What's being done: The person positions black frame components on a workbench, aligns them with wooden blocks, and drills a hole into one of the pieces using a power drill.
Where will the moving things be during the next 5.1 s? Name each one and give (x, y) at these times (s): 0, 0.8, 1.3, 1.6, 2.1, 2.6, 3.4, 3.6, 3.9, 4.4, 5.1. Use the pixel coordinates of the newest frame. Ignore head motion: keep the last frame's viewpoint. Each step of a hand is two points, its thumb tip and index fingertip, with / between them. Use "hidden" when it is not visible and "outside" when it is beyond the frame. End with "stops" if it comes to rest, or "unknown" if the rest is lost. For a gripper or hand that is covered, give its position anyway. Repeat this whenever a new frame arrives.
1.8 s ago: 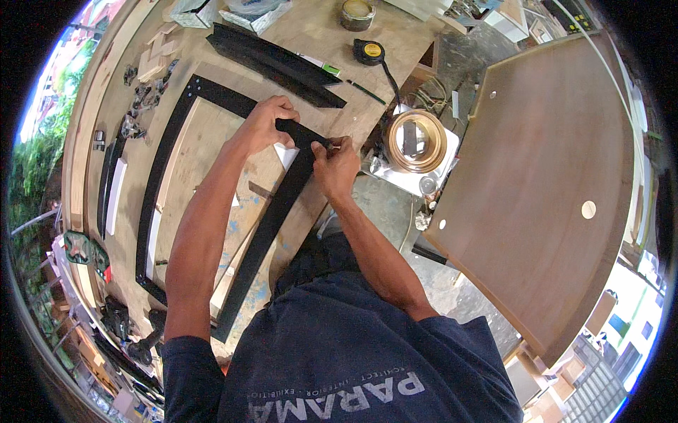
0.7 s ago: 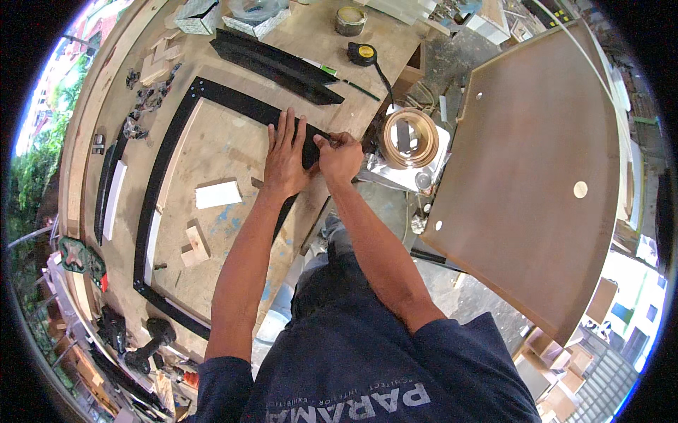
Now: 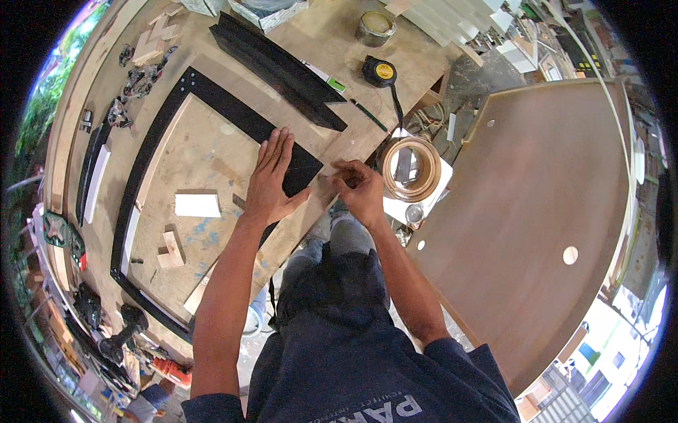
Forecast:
black rectangular frame: (203, 201) (206, 195) (199, 200) (200, 201) (199, 205) (193, 212) (197, 214) (199, 211) (199, 210) (203, 208) (203, 205)
left hand: (309, 185)/(290, 132) (307, 189)/(293, 140) (309, 191)/(292, 143) (310, 184)/(297, 141) (310, 189)/(296, 149) (300, 207)/(265, 198) (297, 217)/(263, 205) (298, 212)/(275, 192) (310, 196)/(296, 164) (307, 201)/(303, 168) (305, 199)/(305, 170)
right hand: (331, 179)/(336, 168) (314, 168)/(323, 174) (301, 152)/(310, 149) (233, 129)/(247, 96) (239, 132)/(239, 91) (246, 117)/(247, 89) (251, 119)/(249, 86) (244, 123)/(244, 88) (241, 129)/(244, 91) (239, 131)/(240, 94) (239, 133)/(238, 94)

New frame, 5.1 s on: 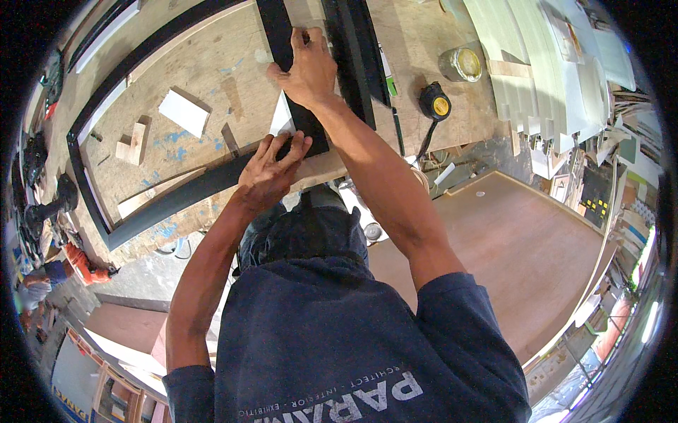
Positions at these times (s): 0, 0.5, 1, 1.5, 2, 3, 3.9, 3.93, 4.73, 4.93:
left hand: (289, 166)/(307, 140) (286, 168)/(308, 139) (293, 165)/(308, 135) (294, 160)/(308, 131) (265, 179)/(254, 147) (263, 177)/(262, 148) (285, 166)/(304, 134) (285, 166)/(304, 134) (280, 159)/(296, 128) (278, 162)/(296, 130)
right hand: (270, 66)/(296, 30) (271, 67)/(299, 31) (268, 72)/(302, 31) (273, 74)/(305, 32) (300, 85)/(317, 69) (286, 102)/(321, 81) (285, 108)/(313, 86) (285, 107)/(313, 86) (281, 106)/(305, 85) (308, 107)/(321, 102)

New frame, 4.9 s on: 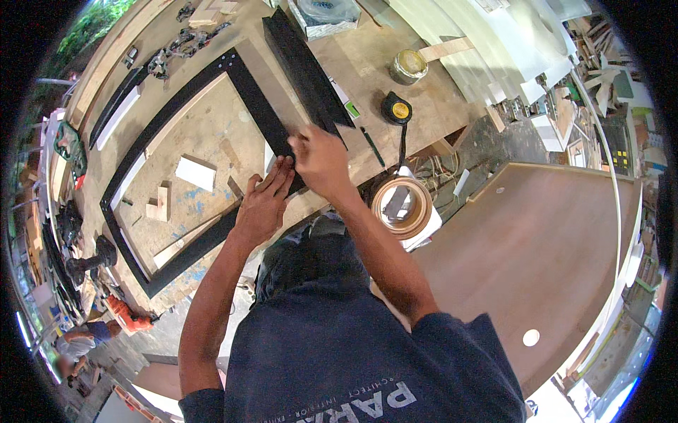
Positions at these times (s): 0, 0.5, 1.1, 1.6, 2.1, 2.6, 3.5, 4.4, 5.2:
left hand: (282, 201)/(290, 171) (279, 201)/(289, 170) (280, 201)/(291, 171) (282, 201)/(292, 173) (285, 203)/(291, 164) (288, 204)/(278, 139) (291, 201)/(300, 141) stops
right hand: (291, 148)/(302, 142) (311, 187)/(315, 180) (310, 186)/(314, 182) (310, 185)/(313, 185) (309, 177)/(315, 185) (313, 176)/(316, 183) (317, 180)/(320, 188) (298, 180)/(323, 176) (311, 196)/(325, 190)

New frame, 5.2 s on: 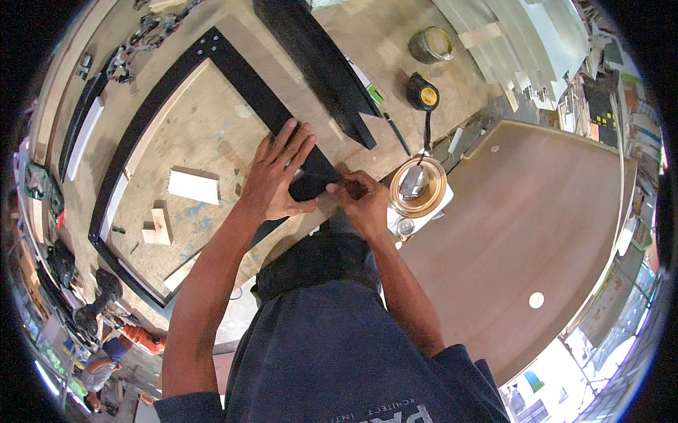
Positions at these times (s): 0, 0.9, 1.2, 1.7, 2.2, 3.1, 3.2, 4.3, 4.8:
orange power drill: (144, 339) (144, 339) (144, 339) (144, 339) (144, 339) (144, 339) (147, 339) (171, 418) (250, 399)
black rectangular frame: (201, 171) (201, 178) (198, 178) (180, 189) stops
short countersink drill bit: hidden hidden hidden hidden hidden hidden hidden (153, 411) (176, 343)
left hand: (309, 201)/(313, 135) (302, 195)/(304, 135) (301, 198)/(302, 136) (309, 195)/(306, 132) (326, 186)/(330, 118) (146, 313)/(130, 324) (149, 312)/(130, 320) (170, 371)/(157, 383) (249, 345)/(227, 334)
right hand: (329, 189)/(342, 180) (324, 198)/(330, 178) (329, 201)/(329, 188) (382, 190)/(383, 182) (379, 171)/(380, 163) (208, 379)/(197, 368) (198, 399)/(187, 391) (225, 383)/(213, 370) (282, 343)/(255, 339)

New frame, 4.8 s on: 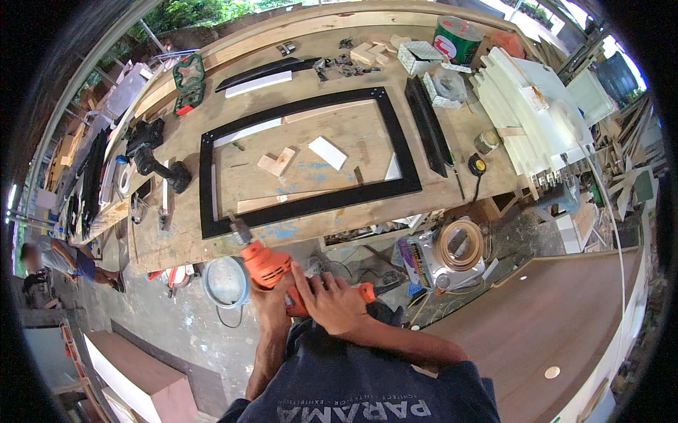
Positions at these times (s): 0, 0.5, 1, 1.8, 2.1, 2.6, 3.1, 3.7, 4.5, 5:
orange power drill: (278, 273) (348, 294) (343, 284) (316, 254) (324, 259) (316, 247) (325, 258) (331, 265) (319, 263) (290, 259)
thin twist drill bit: (242, 165) (242, 165) (242, 165) (242, 165) (242, 165) (242, 165) (242, 165) hidden hidden (244, 136)
short countersink drill bit: (230, 217) (307, 222) (302, 223) (295, 189) (306, 187) (291, 173) (299, 162) (272, 146) stops
left hand: (285, 274)/(267, 260) (321, 239)/(330, 244) (328, 232)/(319, 247) (314, 201)/(306, 207) (320, 202)/(313, 208) (305, 178)/(306, 191) (299, 155)/(306, 174) (262, 154)/(259, 149) (241, 143)/(246, 140) (262, 145)/(280, 125)
right hand: (313, 298)/(303, 263) (372, 318)/(371, 280) (367, 298)/(370, 268) (335, 282)/(343, 250) (342, 279)/(349, 253) (337, 274)/(344, 246) (336, 280)/(344, 254) (334, 292)/(353, 266) (322, 280)/(342, 262) (305, 283)/(324, 262)

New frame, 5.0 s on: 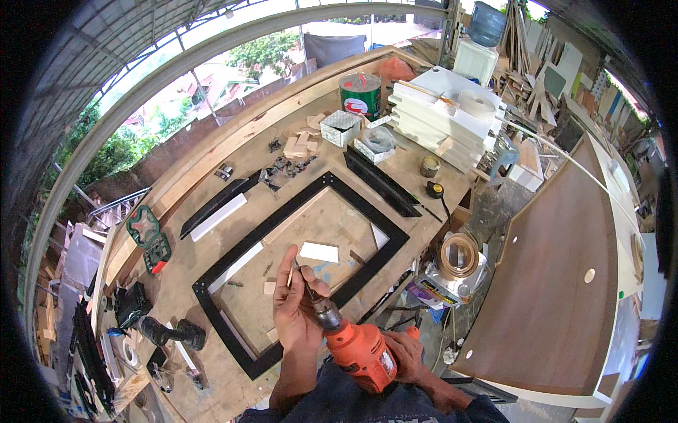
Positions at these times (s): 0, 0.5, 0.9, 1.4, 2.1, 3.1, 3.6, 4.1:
orange power drill: (359, 351) (359, 353) (355, 353) (347, 355) stops
thin twist drill bit: (290, 276) (306, 282) (294, 300) (296, 311) (298, 312) stops
left hand: (293, 276)/(295, 252) (300, 286)/(302, 264) (274, 290)/(286, 285) (277, 304)/(290, 306) (275, 307)/(301, 317) (277, 307)/(304, 314) (277, 305)/(305, 308) (277, 305)/(306, 307)
right hand: (374, 362)/(381, 337) (374, 359)/(379, 335) (371, 359)/(374, 334) (367, 363)/(370, 334) stops

